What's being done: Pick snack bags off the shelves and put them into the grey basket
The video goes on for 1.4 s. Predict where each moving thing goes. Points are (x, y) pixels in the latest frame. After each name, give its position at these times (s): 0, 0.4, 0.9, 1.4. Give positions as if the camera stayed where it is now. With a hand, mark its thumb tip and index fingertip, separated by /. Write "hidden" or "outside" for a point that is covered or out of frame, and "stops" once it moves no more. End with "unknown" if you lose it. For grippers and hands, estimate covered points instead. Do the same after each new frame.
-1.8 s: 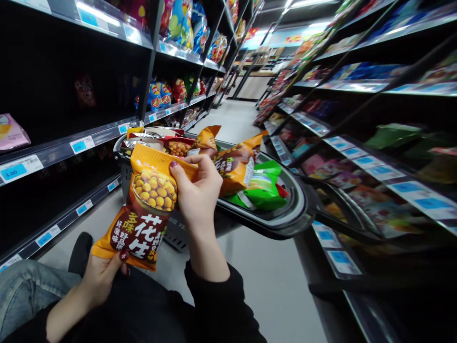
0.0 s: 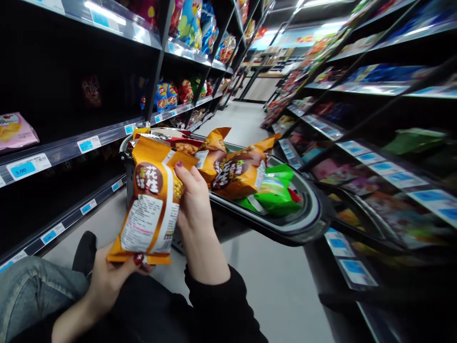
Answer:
orange peanut snack bag: (151, 202) (150, 212) (147, 237) (147, 237)
left hand: (144, 252)/(146, 250) (149, 266)/(153, 271) (152, 296)/(166, 286) (155, 296)/(164, 293)
right hand: (176, 163)/(174, 159) (170, 167)/(172, 160) (147, 175)/(147, 174) (147, 175)/(145, 175)

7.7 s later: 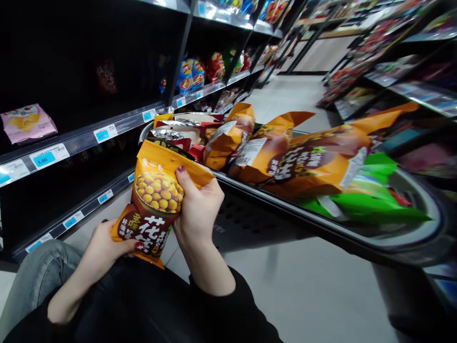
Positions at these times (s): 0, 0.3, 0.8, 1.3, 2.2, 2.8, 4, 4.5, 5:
orange peanut snack bag: (156, 202) (157, 204) (156, 208) (155, 209) (159, 235) (165, 199) (160, 210) (162, 205) (166, 201)
left hand: (143, 241)/(135, 232) (142, 243)/(136, 238) (148, 260)/(142, 242) (145, 260)/(141, 240) (146, 251)/(153, 232) (151, 245)/(140, 223) (153, 262)/(145, 281) (153, 252)/(149, 263) (152, 242)/(142, 257)
right hand: (179, 167)/(184, 163) (176, 167)/(181, 167) (173, 169)/(180, 166) (174, 167)/(178, 166) (179, 164)/(165, 154) (196, 156)/(190, 154) (176, 162)/(167, 158) (188, 158)/(179, 155) (202, 156)/(198, 154)

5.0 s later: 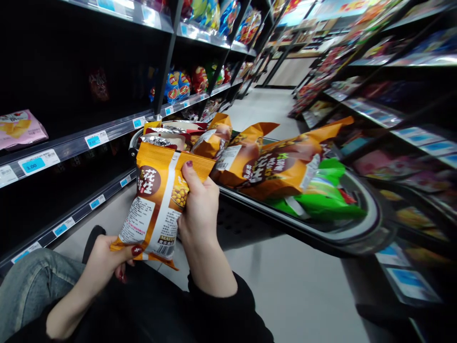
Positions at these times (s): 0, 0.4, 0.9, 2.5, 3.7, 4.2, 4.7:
orange peanut snack bag: (157, 205) (157, 203) (151, 211) (191, 129) (200, 130) stops
left hand: (141, 246)/(132, 260) (141, 246)/(132, 263) (141, 260)/(139, 268) (214, 122)/(195, 122) unknown
right hand: (185, 162)/(181, 161) (184, 161)/(180, 158) (169, 164)/(159, 164) (253, 151)/(235, 153) unknown

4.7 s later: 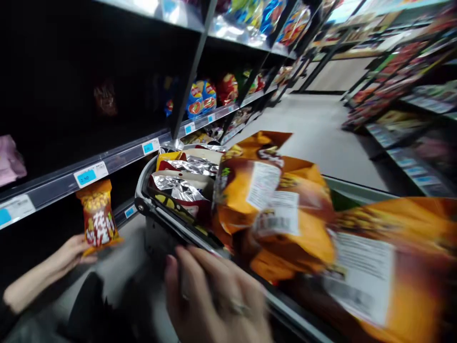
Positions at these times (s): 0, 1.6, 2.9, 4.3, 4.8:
orange peanut snack bag: hidden (145, 300) outside outside outside
right hand: (170, 260)/(172, 244) (158, 329)/(172, 259) unknown

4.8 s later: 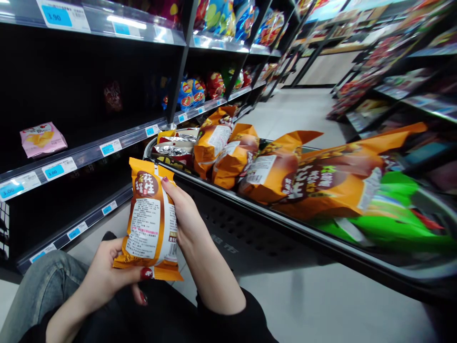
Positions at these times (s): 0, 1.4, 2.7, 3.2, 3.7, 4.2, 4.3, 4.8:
orange peanut snack bag: (150, 219) (150, 221) (152, 219) (151, 219) (128, 220) (182, 130) stops
left hand: (154, 271)/(152, 259) (145, 259)/(143, 248) (147, 261)/(149, 252) (148, 260)/(149, 251) (127, 236)/(128, 210) (199, 124)/(187, 125) (201, 129)/(186, 133) (199, 131)/(187, 139)
right hand: (160, 177)/(155, 177) (157, 181)/(162, 180) (159, 179)/(165, 178) (158, 179)/(164, 178) (139, 193)/(143, 176) (175, 177)/(179, 163) (182, 174)/(186, 161) (190, 170)/(191, 159)

